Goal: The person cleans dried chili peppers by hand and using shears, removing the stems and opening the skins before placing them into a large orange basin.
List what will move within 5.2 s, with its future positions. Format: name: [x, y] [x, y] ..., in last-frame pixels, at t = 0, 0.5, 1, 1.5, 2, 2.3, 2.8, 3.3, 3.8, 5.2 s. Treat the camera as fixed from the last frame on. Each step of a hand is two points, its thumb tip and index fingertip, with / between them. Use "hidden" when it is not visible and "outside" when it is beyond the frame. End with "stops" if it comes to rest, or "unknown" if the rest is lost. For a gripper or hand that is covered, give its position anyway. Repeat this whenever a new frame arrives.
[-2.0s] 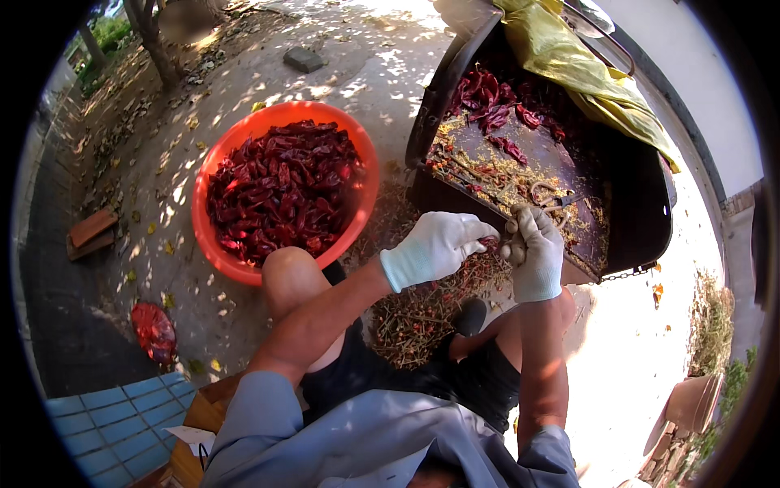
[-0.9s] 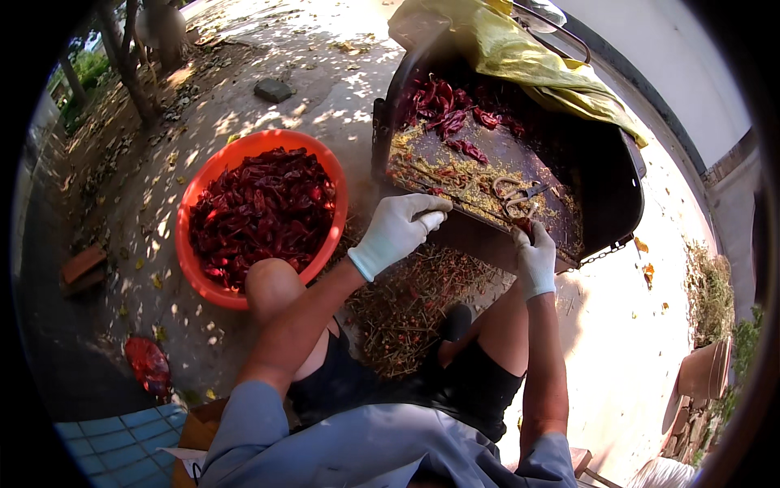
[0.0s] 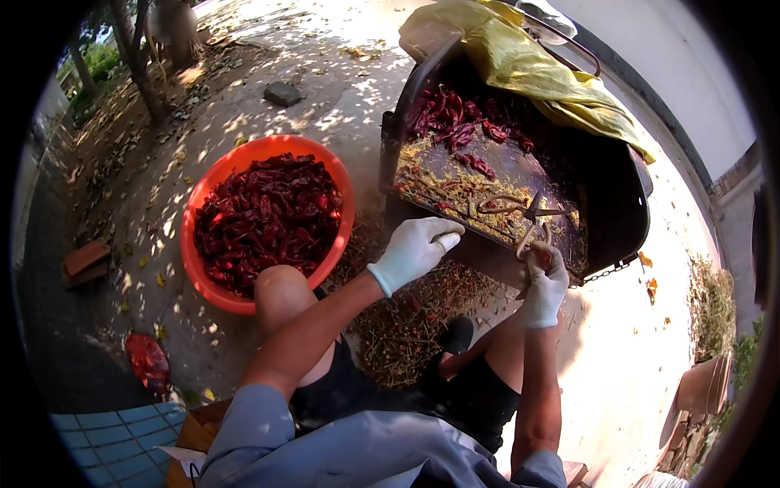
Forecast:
metal shears with loop handles: [528, 217] [490, 230] [459, 226] [454, 257] [458, 277] [456, 282] [449, 293] [458, 298] [453, 262] [492, 262]
small dried red chili: [524, 277] [517, 308] [466, 295] [490, 266] [521, 268] [512, 274] [504, 291] [521, 280] [479, 284] [538, 241]
left hand: [455, 238]/[459, 227] [467, 240]/[468, 208] [451, 254]/[465, 224] [461, 281]/[464, 251] [448, 292]/[461, 264] [441, 296]/[455, 271] [437, 305]/[449, 285] [461, 319]/[472, 300] [465, 285]/[462, 260] [438, 257]/[448, 229]
right hand: [531, 251]/[532, 248] [490, 301]/[490, 296] [449, 294]/[441, 275] [482, 271]/[480, 257] [515, 275]/[512, 252] [512, 280]/[505, 269] [500, 297]/[489, 309] [525, 289]/[504, 304] [475, 289]/[464, 293] [532, 236]/[518, 236]

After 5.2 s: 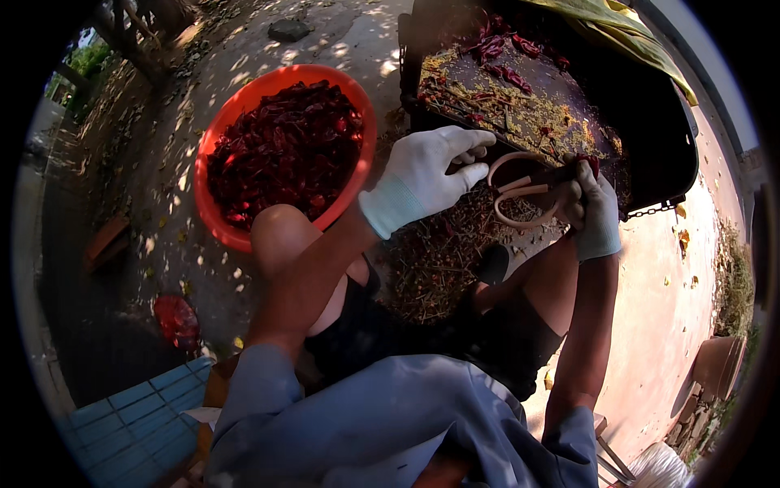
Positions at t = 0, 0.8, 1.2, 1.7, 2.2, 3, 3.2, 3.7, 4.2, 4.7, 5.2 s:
metal shears with loop handles: [536, 185] [581, 127] stops
red chili scrap with stem: hidden hidden hidden hidden hidden hidden hidden hidden hidden [484, 188] [495, 169]
left hand: [479, 173]/[490, 141] [421, 123]/[426, 102] [414, 126]/[419, 116] [426, 135]/[435, 126] [427, 142]/[435, 131] [454, 181]/[459, 166] [455, 186]/[456, 176] [442, 146]/[436, 141] [443, 150]/[437, 145] [452, 165]/[455, 150] [475, 171]/[480, 157]
right hand: [582, 160]/[566, 157] [465, 229]/[471, 228] [453, 230]/[459, 226] [450, 242]/[456, 232] [472, 189]/[466, 193] [476, 173]/[462, 183] [479, 172]/[463, 180] [445, 238]/[453, 235] [443, 241]/[449, 241] [471, 183]/[471, 182] [491, 173]/[500, 160]

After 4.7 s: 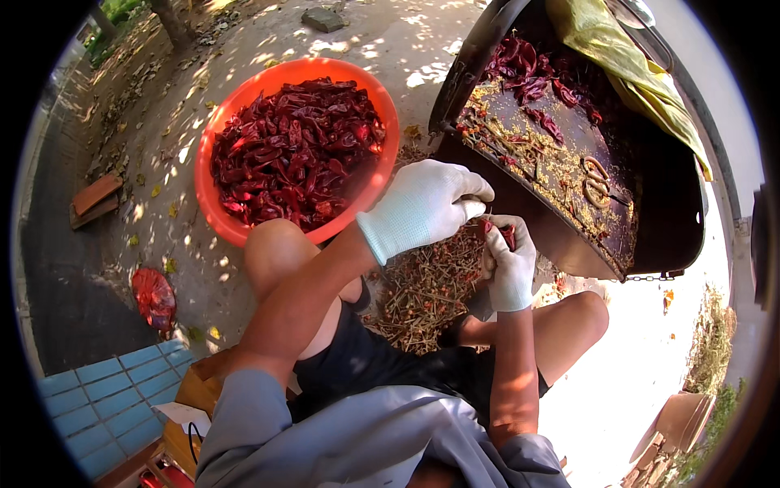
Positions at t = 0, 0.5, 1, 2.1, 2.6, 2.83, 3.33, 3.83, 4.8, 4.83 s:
red chili scrap with stem: [502, 234] [523, 223] [528, 215] [516, 190] [485, 243] [528, 136] hidden hidden hidden hidden
left hand: [481, 210]/[486, 194] [505, 223]/[510, 207] [504, 210]/[509, 199] [491, 173]/[495, 162] [388, 88]/[398, 86] [470, 182]/[473, 165] [484, 246]/[489, 231] [479, 262]/[490, 247] [510, 154]/[516, 133] [514, 149]/[517, 129]
right hand: [490, 227]/[490, 225] [517, 225]/[529, 214] [520, 215]/[536, 196] [500, 193]/[513, 170] [468, 229]/[464, 231] [514, 127]/[505, 126] [479, 67]/[477, 70] [499, 63]/[516, 53] [546, 146]/[519, 155] [542, 155]/[512, 166]

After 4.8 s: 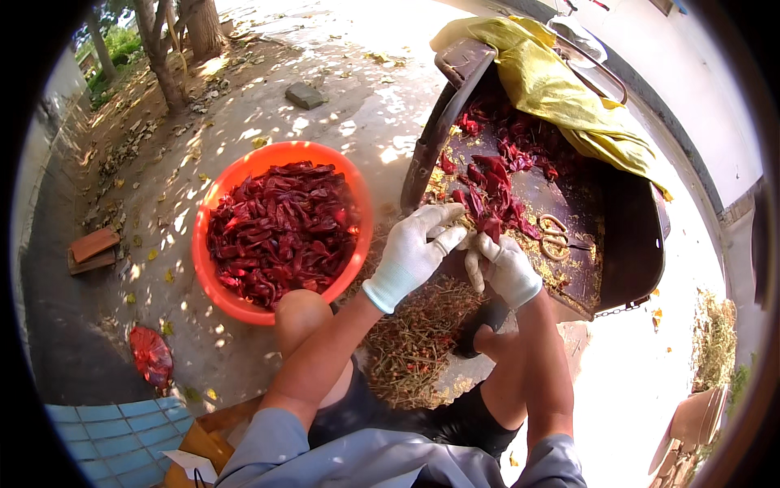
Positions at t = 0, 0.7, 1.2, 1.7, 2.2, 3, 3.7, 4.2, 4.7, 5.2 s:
dried red chili pepper: [489, 227] [453, 229] [452, 230] [453, 234] [426, 266] [459, 241] [461, 264] [424, 254] hidden hidden
dried red chili pepper: hidden hidden hidden [520, 205] [534, 194] [471, 236] [476, 241] [442, 224] hidden hidden
left hand: [459, 233]/[463, 213] [457, 239]/[451, 226] [472, 228]/[472, 238] [463, 227]/[475, 215] [458, 221]/[463, 220] [472, 249]/[466, 229] [480, 238]/[481, 241] [446, 223]/[453, 202] [469, 249]/[482, 213] [464, 249]/[474, 229]
right hand: [486, 231]/[463, 244] [467, 237]/[468, 218] [474, 222]/[473, 215] [522, 205]/[527, 197] [540, 213]/[539, 211] [479, 240]/[484, 223] [524, 212]/[516, 211] [493, 226]/[501, 217] [492, 233]/[491, 239] [479, 246]/[486, 240]

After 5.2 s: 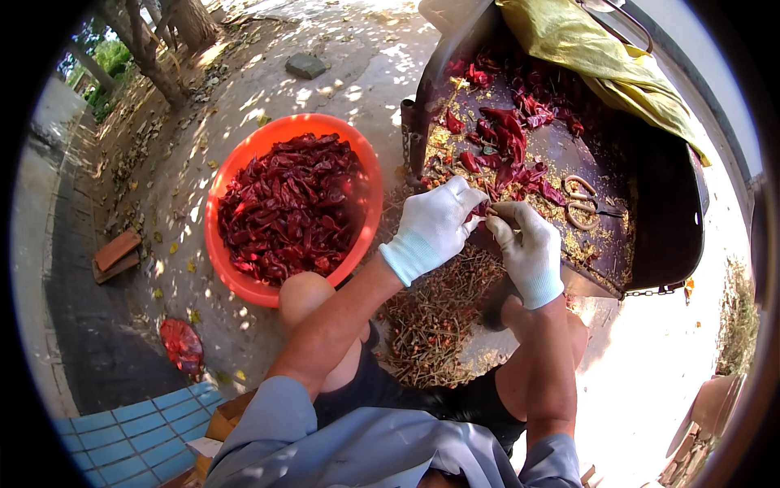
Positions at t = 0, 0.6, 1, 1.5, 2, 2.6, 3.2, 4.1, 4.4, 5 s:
dried red chili pepper: hidden hidden hidden hidden hidden [432, 250] [440, 208] [412, 224] [432, 227] hidden
dried red chili pepper: [480, 210] [469, 222] [459, 220] [474, 211] [465, 222] [477, 236] [463, 206] [429, 232] [438, 244] hidden
dried red chili pepper: hidden hidden hidden hidden hidden hidden hidden [476, 149] [456, 185] [452, 202]
left hand: [474, 222]/[484, 197] [463, 230]/[468, 211] [471, 226]/[469, 209] [469, 216]/[467, 196] [451, 226]/[454, 216] [449, 197]/[455, 199] [471, 215]/[465, 190] [441, 195]/[444, 188] [460, 195]/[456, 177] [446, 209]/[449, 194]
right hand: [490, 219]/[499, 210] [475, 226]/[482, 233] [492, 210]/[480, 231] [476, 224]/[482, 197] [472, 228]/[477, 214] [493, 206]/[482, 205] [473, 213]/[475, 205] [480, 157]/[485, 149] [465, 197]/[472, 182] [466, 206]/[468, 191]

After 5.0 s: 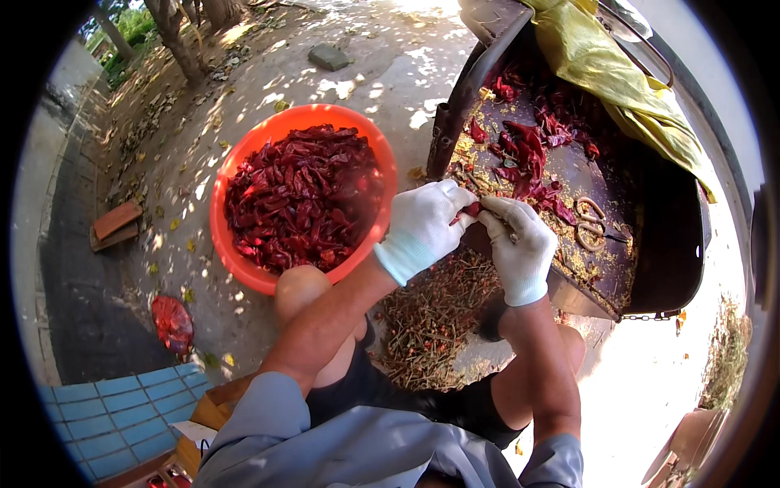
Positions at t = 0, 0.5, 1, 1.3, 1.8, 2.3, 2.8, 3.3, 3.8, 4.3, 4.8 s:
dried red chili pepper: [473, 209] [457, 212] [459, 198] hidden hidden hidden hidden hidden hidden hidden hidden
long dried red chili pepper: hidden hidden hidden hidden hidden [495, 184] [471, 214] [472, 216] [479, 226] [485, 252] [509, 238]
left hand: [465, 215]/[471, 201] [454, 218]/[457, 203] [466, 210]/[463, 200] [345, 164]/[331, 131] [411, 181]/[414, 163] [490, 193]/[490, 176] [468, 222]/[469, 205] [473, 234]/[464, 217] [468, 230]/[474, 219] [471, 221]/[470, 219] [455, 196]/[458, 206]
right hand: [487, 215]/[490, 200] [473, 212]/[476, 203] [535, 191]/[534, 180] [567, 194]/[564, 183] [554, 175]/[556, 168] [504, 221]/[509, 212] [475, 222]/[491, 207] [476, 224]/[484, 206] [487, 230]/[489, 221] [483, 229]/[488, 228] [521, 210]/[519, 205]

